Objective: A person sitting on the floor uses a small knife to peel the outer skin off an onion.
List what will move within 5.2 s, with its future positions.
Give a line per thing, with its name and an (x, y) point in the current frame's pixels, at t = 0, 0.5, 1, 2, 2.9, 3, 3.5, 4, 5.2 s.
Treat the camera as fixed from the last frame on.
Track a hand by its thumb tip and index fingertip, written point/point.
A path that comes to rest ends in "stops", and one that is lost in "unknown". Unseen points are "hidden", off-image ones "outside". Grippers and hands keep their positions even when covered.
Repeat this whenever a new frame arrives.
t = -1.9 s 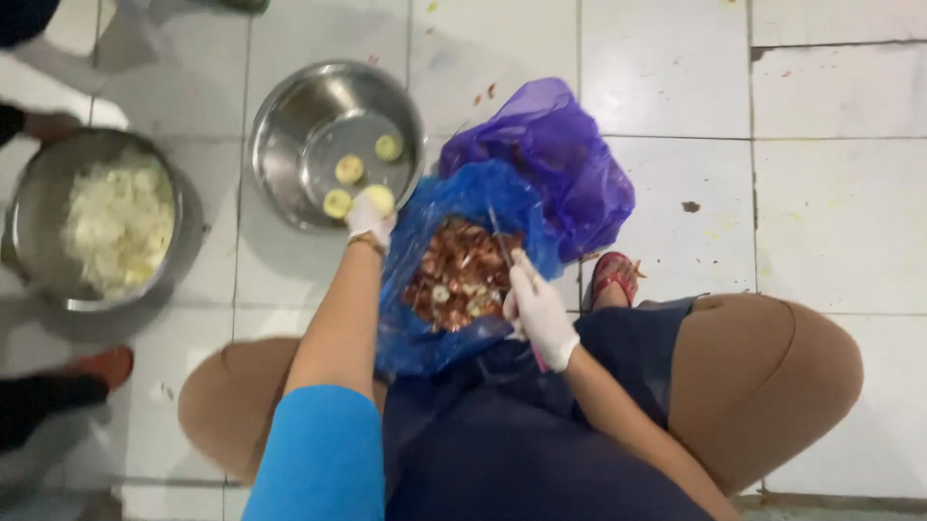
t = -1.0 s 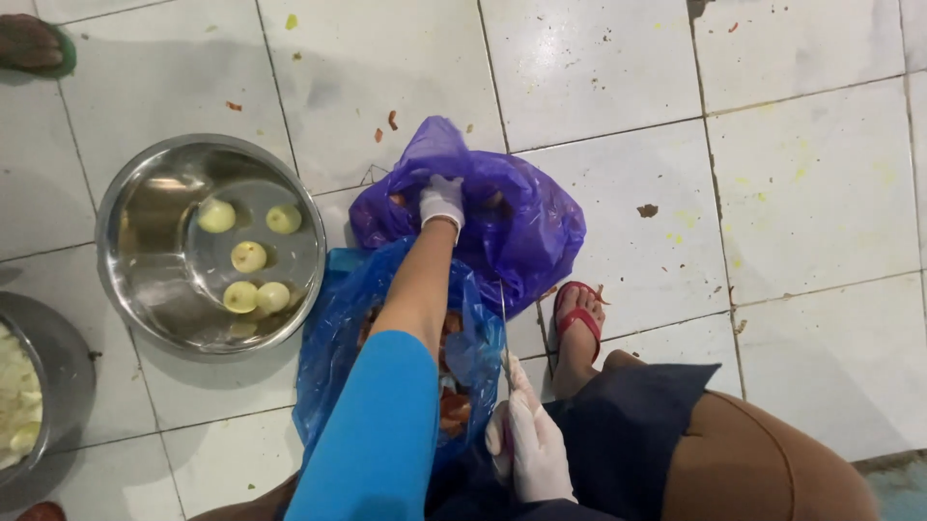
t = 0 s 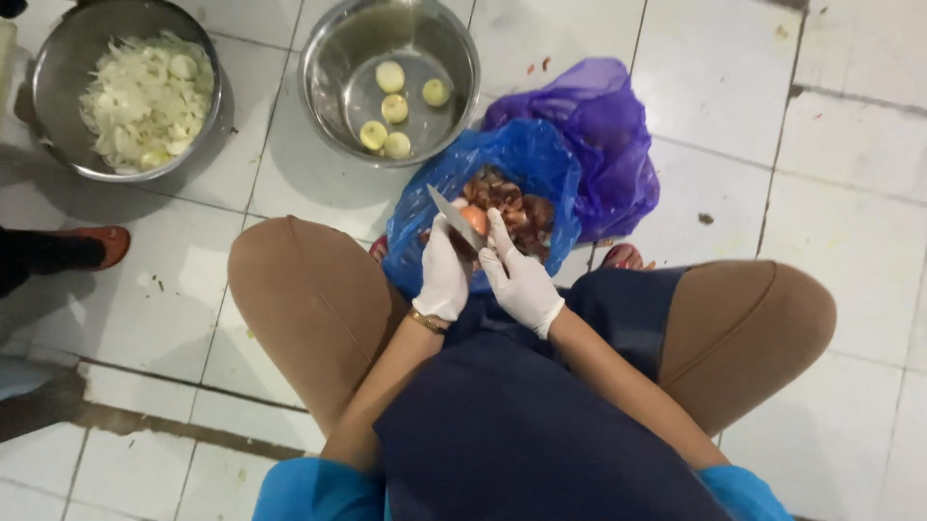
pink-handled knife: (472, 236) (472, 235) (473, 226) (505, 220) (472, 228) (470, 229) (468, 240) (471, 237) (478, 217)
left hand: (455, 209)/(467, 200) (461, 200)/(465, 209) (460, 202)/(461, 208) (466, 197)/(475, 203) (448, 191)/(468, 203) (448, 187)/(467, 207) (429, 187)/(456, 206) (436, 189)/(454, 207) (452, 184)/(465, 193)
right hand: (481, 255)/(488, 212) (483, 255)/(489, 212) (483, 237)/(477, 199) (514, 194)/(521, 245) (476, 240)/(473, 199) (479, 245)/(477, 202) (477, 256)/(475, 219) (475, 253)/(469, 221) (481, 234)/(482, 218)

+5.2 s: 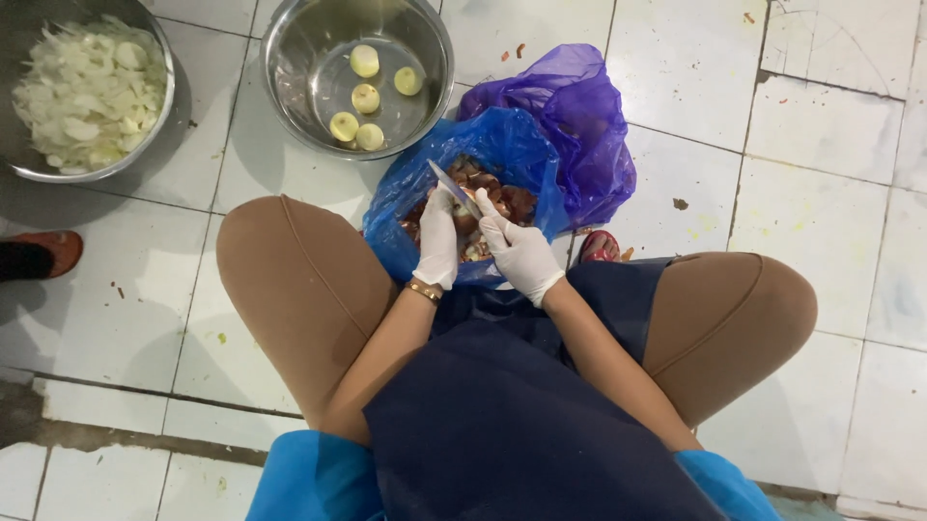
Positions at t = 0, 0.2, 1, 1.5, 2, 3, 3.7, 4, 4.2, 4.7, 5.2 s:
pink-handled knife: (472, 208) (488, 193) (471, 201) (478, 204) (475, 209) (471, 207) (463, 216) (468, 196) (508, 207) (465, 218) (471, 212)
left hand: (447, 175)/(460, 185) (450, 176)/(448, 181) (446, 191)/(443, 188) (449, 180)/(458, 186) (457, 195)/(454, 183) (443, 176)/(454, 180) (436, 177)/(463, 188) (451, 185)/(461, 194) (451, 180)/(473, 192) (444, 186)/(456, 187) (440, 182)/(457, 191)
right hand: (475, 225)/(477, 209) (494, 206)/(495, 184) (479, 219)/(481, 191) (493, 219)/(496, 187) (479, 224)/(485, 193) (482, 223)/(480, 191) (475, 234)/(470, 196) (485, 217)/(479, 190) (511, 199)/(493, 185) (478, 236)/(469, 203) (478, 228)/(476, 198)

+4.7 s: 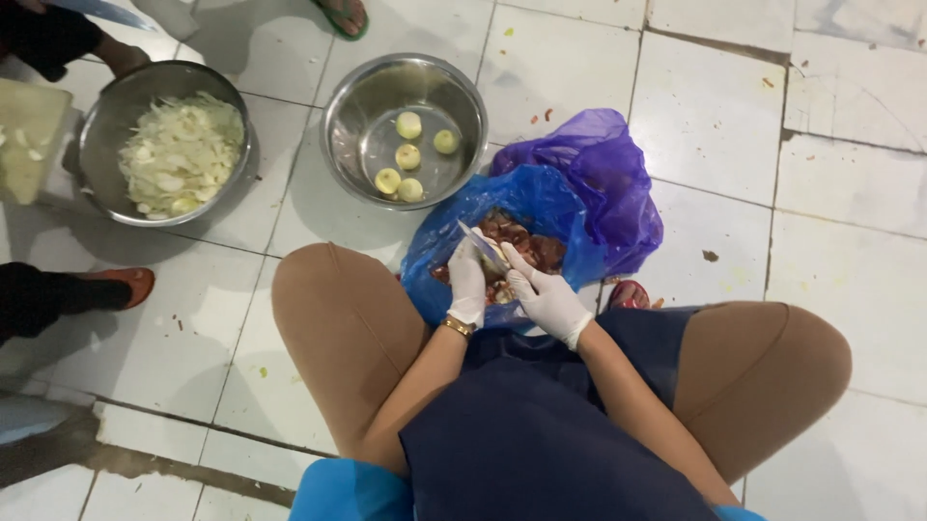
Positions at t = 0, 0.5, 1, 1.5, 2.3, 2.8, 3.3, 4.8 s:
pink-handled knife: (497, 260) (503, 256) (497, 259) (503, 250) (517, 272) (501, 257) (521, 258) (524, 262)
right hand: (508, 278)/(501, 247) (509, 270)/(508, 244) (501, 276)/(510, 235) (506, 266)/(511, 244) (510, 270)/(514, 248) (503, 272)/(505, 252) (530, 238)/(521, 279) (529, 252)/(517, 240)

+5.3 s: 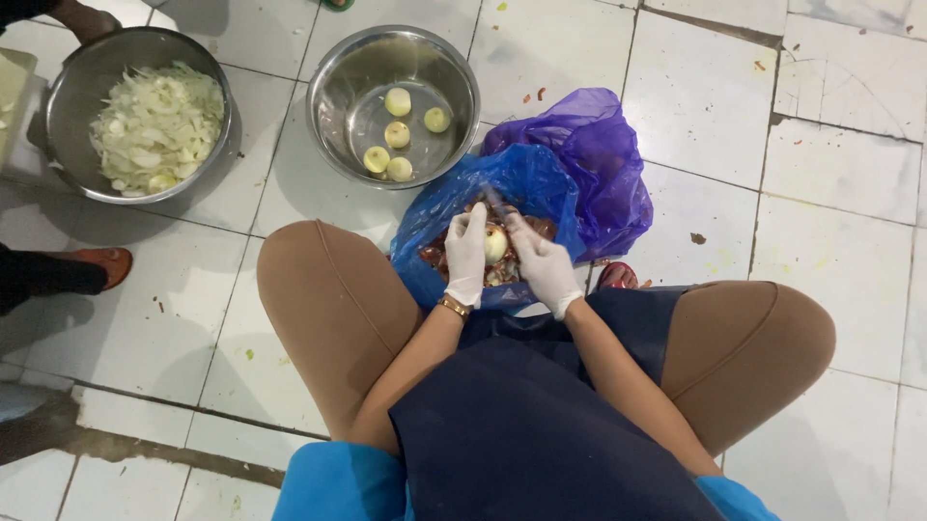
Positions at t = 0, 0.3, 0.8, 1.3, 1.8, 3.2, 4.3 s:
pink-handled knife: (511, 229) (510, 234) (519, 237) (485, 262) (493, 254) (519, 240) (532, 237)
left hand: (481, 205)/(482, 225) (455, 207)/(490, 219) (483, 204)/(504, 214) (453, 223)/(458, 221) (462, 230)/(471, 228) (461, 203)/(483, 214) (466, 194)/(487, 200)
right hand: (513, 236)/(510, 222) (522, 238)/(510, 226) (521, 235)/(516, 217) (489, 272)/(496, 231) (501, 265)/(508, 232) (526, 236)/(514, 222) (539, 231)/(516, 237)

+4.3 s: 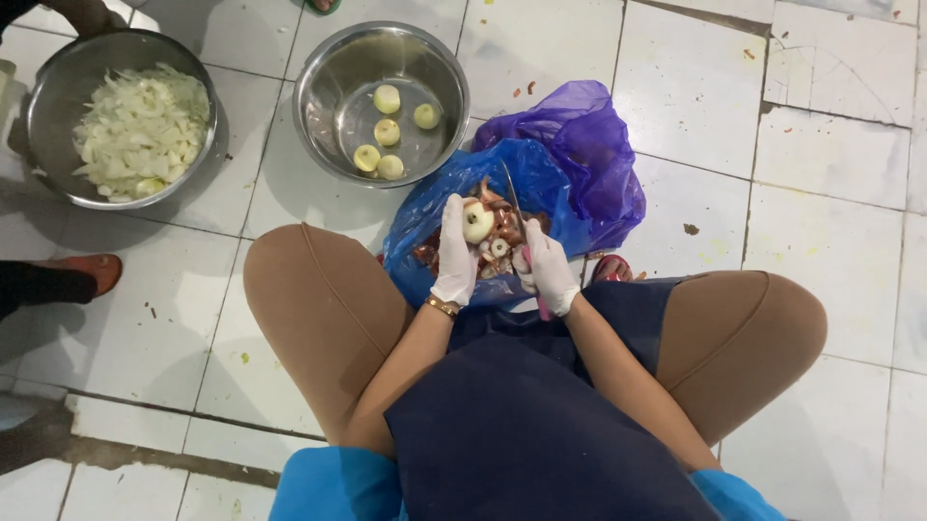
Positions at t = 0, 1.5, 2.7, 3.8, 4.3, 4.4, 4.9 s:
pink-handled knife: (523, 232) (500, 231) (498, 225) (514, 228) (500, 218) (511, 211) (492, 223)
left hand: (454, 189)/(476, 195) (474, 200)/(472, 208) (479, 207)/(483, 202) (486, 216)/(484, 205) (494, 222)/(488, 210) (497, 221)/(490, 204) (489, 217)/(485, 216)
right hand: (530, 225)/(507, 232) (508, 239)/(499, 219) (508, 238)/(507, 216) (522, 222)/(506, 245) (508, 234)/(507, 215) (523, 224)/(520, 207) (501, 239)/(502, 216)

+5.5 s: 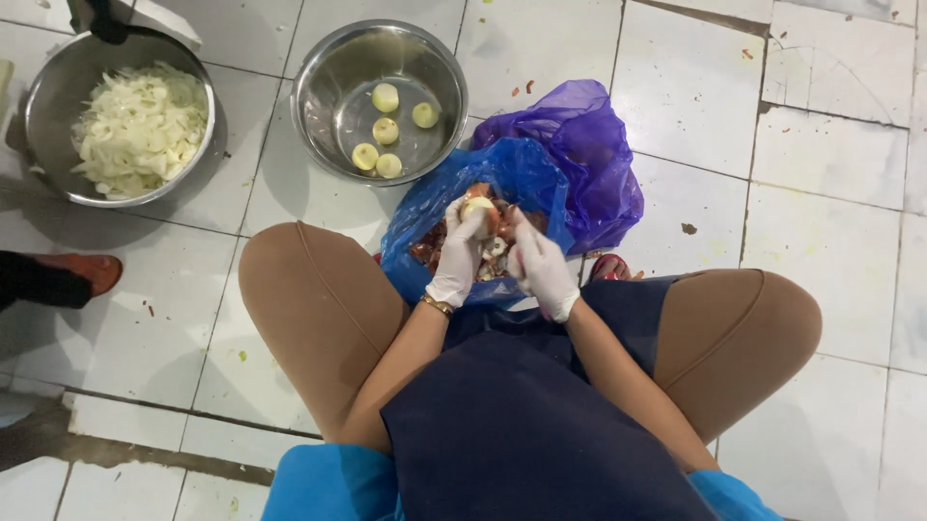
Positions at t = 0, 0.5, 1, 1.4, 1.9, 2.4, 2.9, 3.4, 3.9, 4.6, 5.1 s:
pink-handled knife: (519, 232) (492, 218) (514, 216) (489, 218) (516, 223) (486, 223) (486, 219) (490, 217) (481, 233) (484, 229) (522, 233)
onion with reddish-brown skin: (478, 217) (473, 216) (482, 221) (470, 216) (483, 219) (476, 226) (477, 227) (479, 228) (475, 230) (476, 236) (491, 242)
left hand: (482, 210)/(472, 200) (481, 215)/(465, 206) (485, 214)/(467, 207) (480, 212)/(466, 208) (461, 200)/(472, 205) (462, 199)/(484, 209) (470, 197)/(484, 206) (476, 198)/(481, 207) (465, 204)/(480, 221) (464, 207)/(480, 216) (483, 215)/(499, 223)
right hand: (522, 223)/(513, 207) (504, 240)/(504, 210) (519, 223)/(516, 200) (503, 241)/(500, 211) (519, 224)/(511, 207) (494, 243)/(493, 212) (496, 242)/(493, 212) (499, 237)/(497, 214) (488, 249)/(493, 213) (490, 249)/(498, 221) (532, 225)/(524, 220)

